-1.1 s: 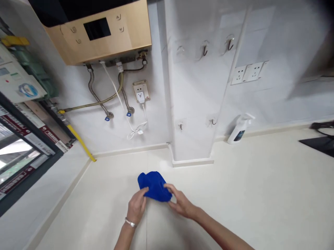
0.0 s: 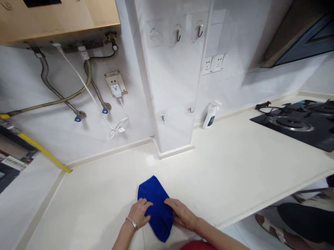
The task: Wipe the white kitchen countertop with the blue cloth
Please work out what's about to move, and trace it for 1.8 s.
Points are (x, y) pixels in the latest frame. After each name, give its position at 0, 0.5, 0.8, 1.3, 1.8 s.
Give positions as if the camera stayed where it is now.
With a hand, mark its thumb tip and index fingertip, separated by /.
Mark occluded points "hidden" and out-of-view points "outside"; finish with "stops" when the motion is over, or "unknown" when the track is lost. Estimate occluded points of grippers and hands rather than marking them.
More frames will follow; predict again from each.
blue cloth: (156, 207) (152, 209) (144, 200) (152, 195) (149, 192)
left hand: (146, 215)/(152, 206) (139, 234)/(143, 222) (125, 207)/(123, 204) (167, 203)/(165, 190) (149, 200)/(156, 196)
right hand: (176, 217)/(165, 203) (172, 216)/(167, 212) (167, 187)/(164, 181) (181, 202)/(174, 197) (217, 202)/(210, 196)

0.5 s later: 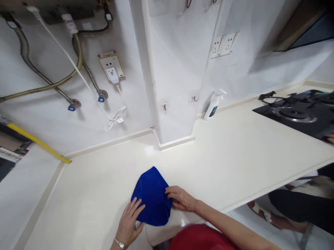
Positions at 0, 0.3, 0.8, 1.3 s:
blue cloth: (152, 197) (145, 190) (152, 185) (149, 181)
left hand: (140, 220)/(144, 210) (126, 196)/(123, 193) (167, 192)/(165, 179) (150, 189)/(156, 186)
right hand: (173, 204)/(167, 200) (167, 177)/(164, 171) (182, 191)/(175, 186) (216, 190)/(210, 185)

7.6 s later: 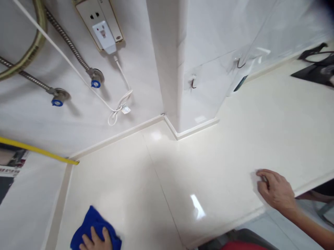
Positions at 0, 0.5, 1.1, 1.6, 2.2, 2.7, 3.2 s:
blue cloth: (95, 235) (119, 167) (215, 186) (195, 185) (175, 184) (250, 175) (199, 215)
left hand: (101, 229)/(90, 231) (125, 162)/(117, 161) (226, 189)/(217, 170) unknown
right hand: (261, 180)/(257, 175) (260, 179)/(256, 173) (262, 179)/(255, 172) (264, 179)/(256, 172) (265, 180)/(256, 172) (281, 176)/(271, 171) (239, 193)/(231, 187)

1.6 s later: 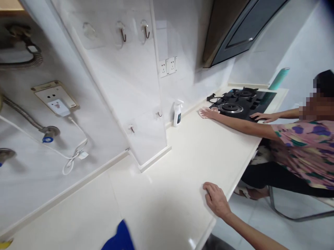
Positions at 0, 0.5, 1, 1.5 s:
blue cloth: (159, 222) (140, 229) (199, 194) outside
right hand: (209, 195)/(203, 190) (210, 195)/(203, 189) (216, 188)/(210, 186) (195, 216)/(188, 212)

